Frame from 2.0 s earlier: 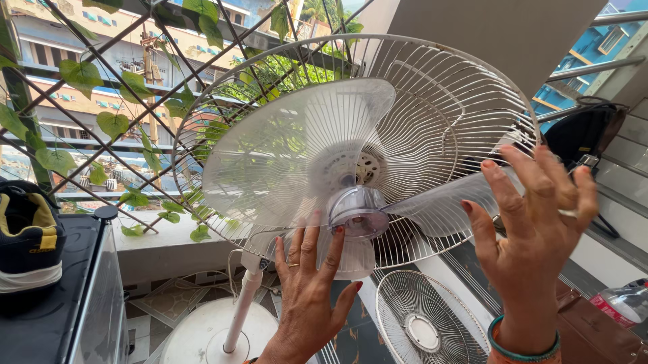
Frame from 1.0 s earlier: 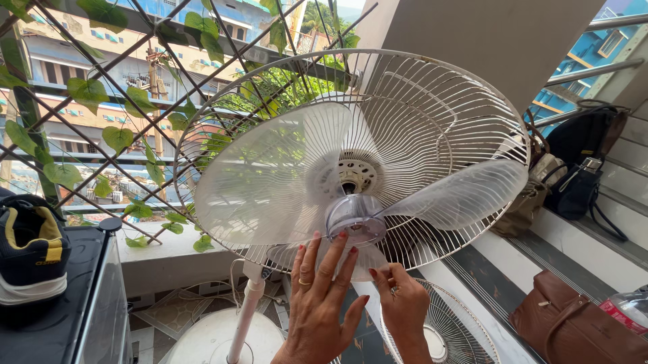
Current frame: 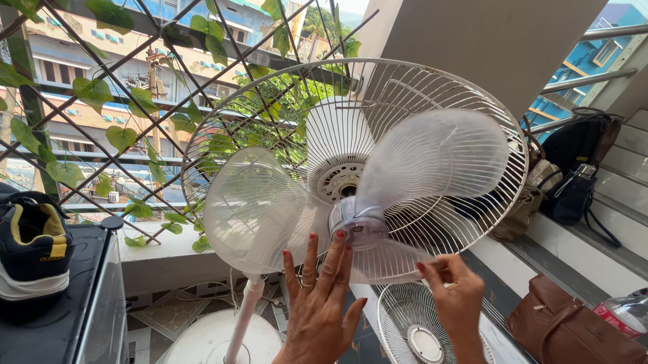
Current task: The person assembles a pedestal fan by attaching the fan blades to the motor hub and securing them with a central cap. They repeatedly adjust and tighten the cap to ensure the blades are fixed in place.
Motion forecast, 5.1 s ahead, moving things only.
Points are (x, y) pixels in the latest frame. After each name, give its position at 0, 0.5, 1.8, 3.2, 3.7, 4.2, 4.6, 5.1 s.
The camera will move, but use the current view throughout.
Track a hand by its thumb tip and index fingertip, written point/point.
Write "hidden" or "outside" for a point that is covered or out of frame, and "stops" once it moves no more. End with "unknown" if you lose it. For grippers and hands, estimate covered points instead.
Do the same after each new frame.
right hand: (420, 263)/(427, 263) (365, 275)/(373, 271) (349, 262)/(346, 258) (370, 262)/(375, 264) (410, 223)/(416, 204) (383, 237)/(384, 233) (360, 243)/(360, 237) (393, 217)/(396, 195)

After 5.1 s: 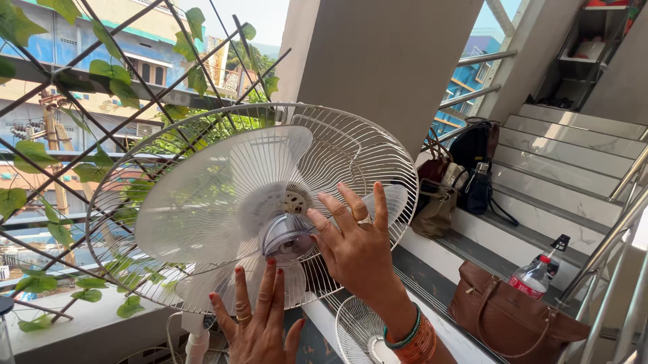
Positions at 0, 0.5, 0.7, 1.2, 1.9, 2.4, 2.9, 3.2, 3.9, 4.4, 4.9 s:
right hand: (315, 232)/(312, 212) (315, 252)/(318, 229) (312, 259)/(316, 242) (310, 257)/(309, 254) (309, 259)/(313, 250) (328, 231)/(326, 212) (325, 219)/(318, 215) (326, 218)/(318, 215) (321, 225)/(313, 217) (321, 251)/(318, 244) (341, 246)/(349, 227)

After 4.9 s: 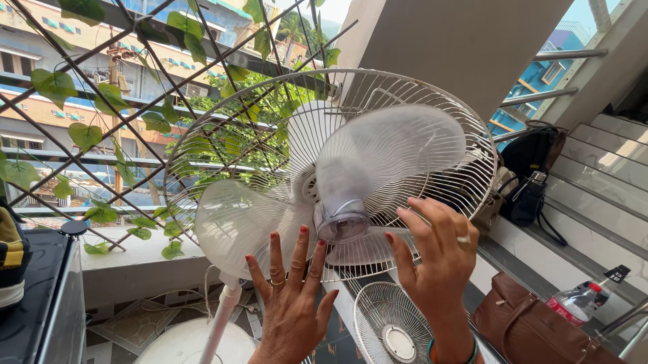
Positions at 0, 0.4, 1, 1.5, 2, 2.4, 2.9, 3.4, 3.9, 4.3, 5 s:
translucent three-blade fan propeller: (342, 215) (338, 213) (342, 210) (341, 213) (340, 211) (342, 211) (343, 202) (340, 206) (288, 211) stops
left hand: (337, 292)/(320, 244) (338, 294)/(320, 243) (335, 292)/(318, 242) (337, 294)/(319, 246) (353, 314)/(342, 259) (342, 298)/(325, 243) (337, 291)/(321, 236) (339, 294)/(322, 237) (341, 329)/(333, 274) outside/(343, 338) outside
right hand: (394, 236)/(408, 219) (365, 234)/(368, 228) (350, 236)/(358, 235) (395, 217)/(400, 198) (396, 212)/(394, 201) (373, 238)/(374, 231) (361, 234)/(362, 233) (348, 249)/(358, 232) (342, 316)/(361, 283) outside/(348, 348) outside

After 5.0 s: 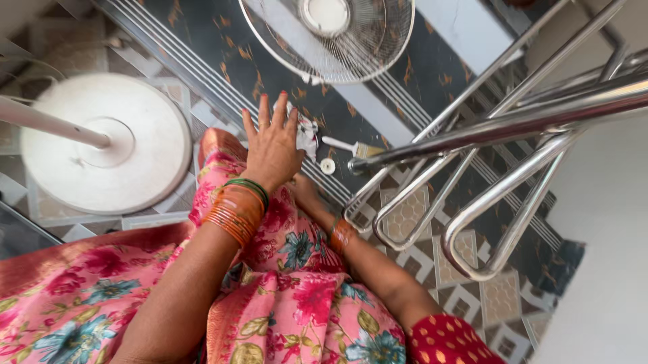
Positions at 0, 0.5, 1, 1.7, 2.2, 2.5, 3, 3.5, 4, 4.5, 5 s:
small white round fan cap: (327, 165) hidden hidden (193, 176) hidden hidden hidden hidden hidden hidden hidden
left hand: (301, 153)/(293, 109) (321, 170)/(332, 150) (300, 154)/(309, 119) (207, 190)/(179, 166) unknown
right hand: (282, 178)/(284, 172) (306, 149)/(314, 135) (284, 127)/(285, 118) (220, 137)/(199, 116) outside unknown

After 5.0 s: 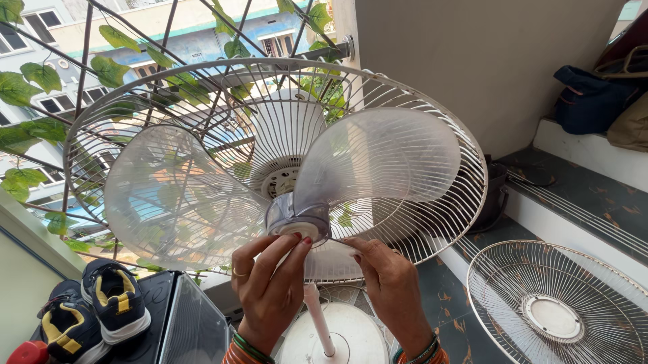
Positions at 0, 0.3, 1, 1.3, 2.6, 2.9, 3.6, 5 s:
translucent three-blade fan propeller: (298, 215) (296, 216) (298, 214) (299, 213) (297, 217) (298, 215) (297, 213) (351, 189)
small white round fan cap: (299, 234) (297, 236) (298, 234) (298, 234) (260, 264) (290, 238) (297, 235) (269, 276)
left hand: (302, 254)/(306, 240) (314, 255)/(304, 242) (305, 258)/(307, 248) (317, 255)/(306, 250) (272, 268)/(247, 262) (296, 253)/(289, 240) (312, 244)/(291, 233) (274, 292)/(266, 268)
right hand: (355, 257)/(348, 238) (354, 257)/(347, 238) (355, 257)/(347, 236) (356, 256)/(349, 236) (357, 256)/(350, 237) (356, 256)/(349, 237) (360, 251)/(355, 237) (354, 232)/(363, 209)

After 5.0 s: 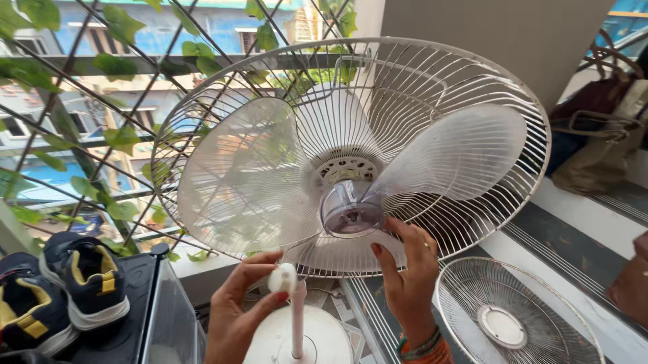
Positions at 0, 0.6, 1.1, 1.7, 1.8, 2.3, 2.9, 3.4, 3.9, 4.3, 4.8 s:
translucent three-blade fan propeller: (350, 206) (358, 203) (364, 205) (363, 200) (359, 198) (362, 194) (361, 196) (362, 197) (363, 197) (362, 197) (367, 195)
small white round fan cap: (282, 280) (290, 269) (270, 251) (289, 276) (305, 290) (306, 293) (348, 289) (351, 300) (216, 253) (251, 252) (248, 250)
left hand: (286, 296)/(279, 272) (292, 283)/(285, 255) (276, 260)/(264, 243) (287, 284)/(291, 268) (302, 302)/(309, 282) (304, 309)/(309, 285) (358, 307)/(352, 282) (355, 323)/(353, 292) (228, 263)/(202, 258) (252, 259)/(247, 245) (250, 258)/(245, 244)
right hand: (376, 244)/(387, 224) (373, 231)/(375, 219) (371, 236)/(358, 227) (400, 239)/(407, 230) (412, 219)/(422, 205) (406, 212)/(410, 202) (380, 227)/(398, 206) (359, 219)/(392, 193) (348, 230)/(392, 198) (349, 227)/(392, 196) (348, 224)/(401, 198)

